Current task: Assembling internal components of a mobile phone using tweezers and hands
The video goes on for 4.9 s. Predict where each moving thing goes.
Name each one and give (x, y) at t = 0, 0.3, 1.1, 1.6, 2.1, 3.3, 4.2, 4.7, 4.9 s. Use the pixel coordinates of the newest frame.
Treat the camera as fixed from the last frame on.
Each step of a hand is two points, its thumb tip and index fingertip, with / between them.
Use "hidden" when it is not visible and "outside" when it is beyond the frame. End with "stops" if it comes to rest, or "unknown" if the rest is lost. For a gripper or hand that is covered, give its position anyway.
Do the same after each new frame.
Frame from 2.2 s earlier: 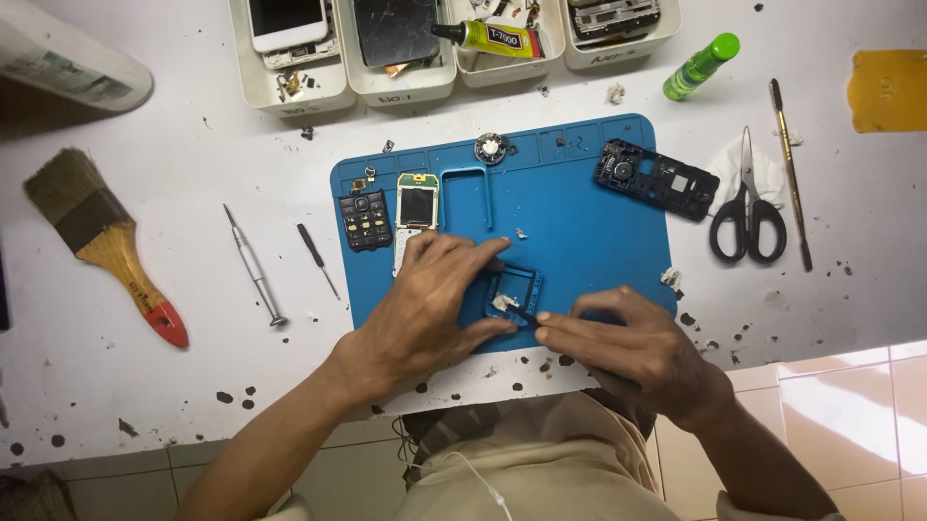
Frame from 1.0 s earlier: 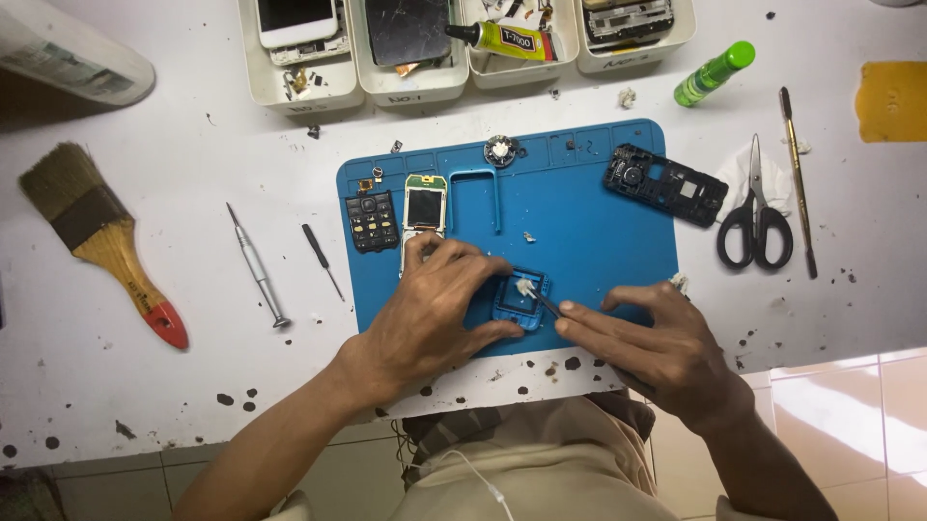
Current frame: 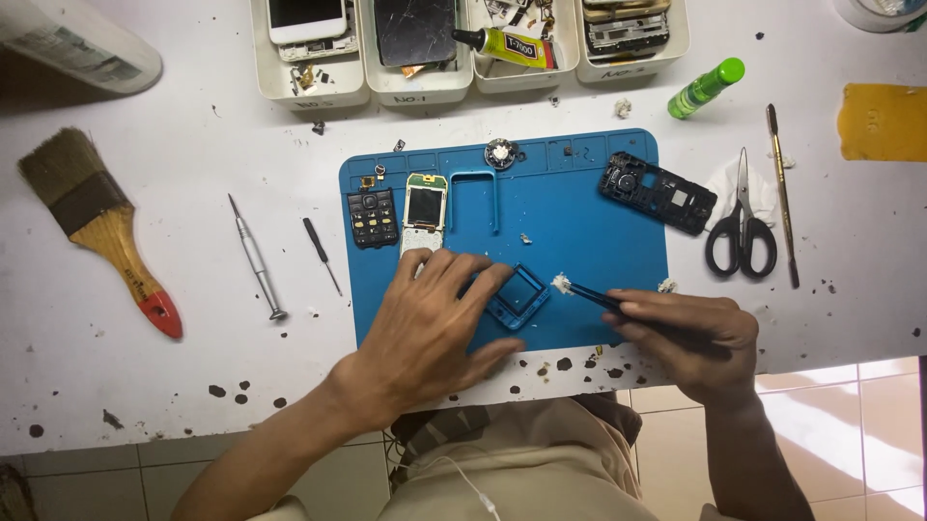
dark tweezers: (637, 311) (628, 306) (597, 296) (581, 281) (572, 264) (569, 272) (589, 268) (580, 274) (578, 282)
small white tissue wad: (561, 284) (544, 286) (517, 283) (506, 281) (505, 288) (505, 297) (524, 291) (507, 276) (506, 275)
left hand: (526, 346)/(505, 269) (493, 313)/(508, 267) (487, 310)/(502, 267) stops
right hand: (621, 337)/(624, 305) (653, 322)/(612, 288) (600, 320)/(565, 283) (600, 301)/(560, 278) (601, 280)/(554, 269) (595, 290)/(548, 270) (614, 281)/(568, 265) (590, 301)/(554, 274) (582, 306)/(554, 281)

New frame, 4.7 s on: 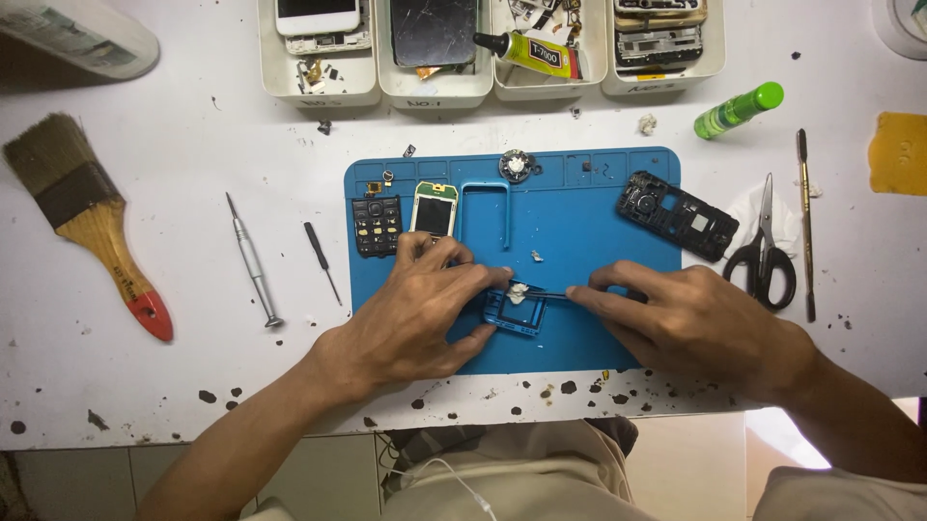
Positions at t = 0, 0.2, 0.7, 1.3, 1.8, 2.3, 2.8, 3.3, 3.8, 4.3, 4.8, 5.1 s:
dark tweezers: (594, 297) (591, 303) (593, 306) (592, 323) (594, 317) (601, 308) (612, 302) (635, 303) (628, 303) (630, 299) (626, 302) (610, 301)
small white tissue wad: (517, 292) (516, 292) (518, 290) (515, 313) (514, 307) (519, 291) (524, 291) (530, 292) (533, 290) (538, 292) (540, 293) (524, 291)
right hand: (602, 325)/(567, 295) (593, 329)/(566, 302) (589, 326)/(567, 302) (585, 338)/(563, 319) (586, 331)/(560, 312) (591, 321)/(563, 297) (596, 313)/(577, 288) (605, 300)/(600, 300) (606, 317)/(592, 296) (612, 318)/(596, 299) (614, 321)/(597, 302) (600, 320)/(584, 299)

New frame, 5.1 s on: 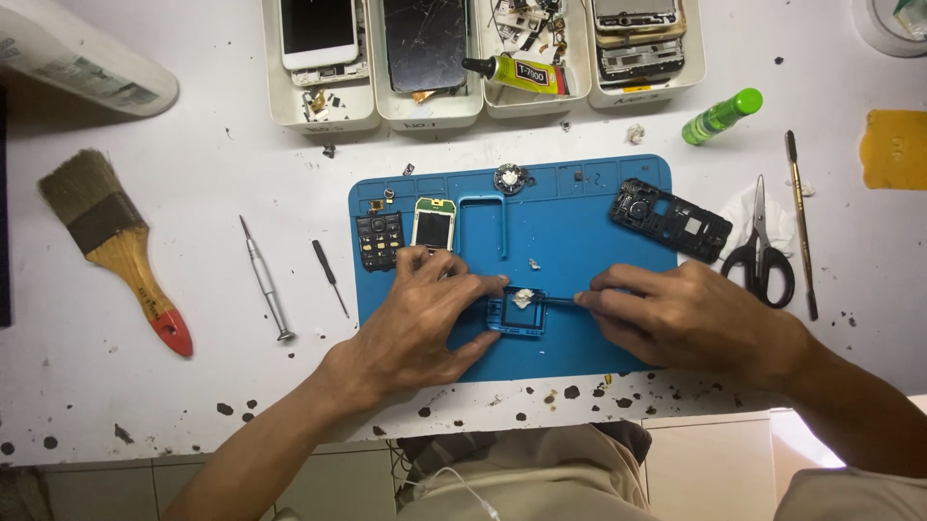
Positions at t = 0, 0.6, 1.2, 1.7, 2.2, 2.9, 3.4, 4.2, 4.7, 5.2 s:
blue phone housing piece with screen window: (516, 313) (515, 313) (511, 308) (502, 320) (585, 347) (562, 321) (499, 285) (420, 224) (429, 231) (433, 251)
blue U-shaped phone frame: (482, 223) (482, 223) (482, 223) (482, 223) (482, 223) (482, 223) (482, 223) (482, 238) (546, 263) (529, 245)
dark tweezers: (591, 302) (587, 298) (631, 282) (617, 293) (622, 305) stops
small white tissue wad: (521, 298) (515, 296) (557, 286) (540, 247) stops
left hand: (498, 337)/(503, 286) (498, 339)/(503, 285) (487, 332)/(493, 279) (473, 336)/(498, 276) (457, 381)/(449, 366) (540, 382)/(545, 290) (430, 264)/(454, 215) (409, 250)/(403, 180) (413, 248)/(407, 173) (456, 288)/(433, 209)
right hand: (598, 324)/(581, 304) (588, 320)/(571, 298) (637, 300)/(626, 279) (593, 341)/(581, 286) (588, 393)/(598, 290) (611, 347)/(529, 272) (543, 308)/(474, 228) (487, 211)/(476, 198) (565, 257)/(542, 216) (550, 281)/(535, 202)

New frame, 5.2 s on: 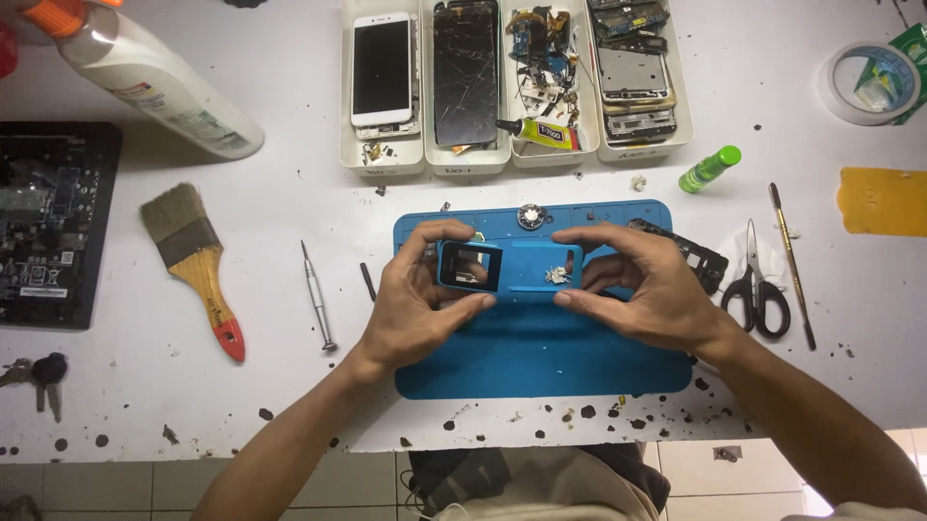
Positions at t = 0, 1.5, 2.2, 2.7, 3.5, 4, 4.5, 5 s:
blue phone housing piece with screen window: (469, 268) (476, 283) (482, 302) (483, 314) (484, 315) (486, 312) (491, 305) (490, 305)
blue U-shaped phone frame: (550, 268) (539, 283) (545, 304) (548, 315) stops
left hand: (487, 301)/(471, 233) (497, 314)/(494, 254) (500, 320)/(502, 272) (510, 342)/(509, 283) (513, 342)/(515, 280) (505, 337)/(497, 283) (501, 332)/(486, 269) (506, 336)/(496, 275)
right hand: (568, 296)/(556, 229) (559, 313)/(544, 244) (548, 333)/(537, 276) (538, 345)/(529, 282) (530, 347)/(523, 280) (528, 342)/(523, 283) (535, 340)/(535, 273) (534, 336)/(533, 274)

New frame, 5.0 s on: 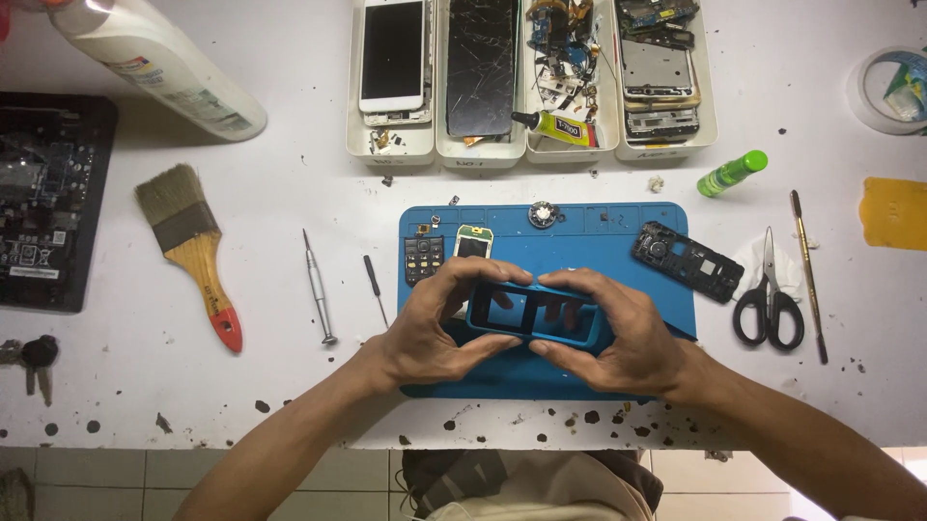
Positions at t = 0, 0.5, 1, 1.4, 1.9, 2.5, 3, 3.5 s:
blue phone housing piece with screen window: (500, 307) (495, 312) (511, 319) (521, 295) (480, 264) (421, 242) (413, 255) (417, 259)
blue U-shaped phone frame: (565, 318) (559, 326) (568, 347) (563, 341) (571, 332) (554, 309) (512, 346) (509, 341)
left hand: (514, 339)/(508, 276) (513, 343)/(519, 278) (521, 346)/(533, 283) (514, 336)/(514, 256) (472, 273)/(486, 226) (418, 284)/(421, 201) (414, 287)/(414, 221) (411, 291)/(416, 221)
right hand: (543, 339)/(544, 275) (570, 318)/(535, 289) (546, 326)/(553, 310) (549, 320)/(556, 304) (551, 313)/(544, 303) (563, 354)/(534, 268) (510, 388)/(509, 307) (501, 387)/(517, 306)

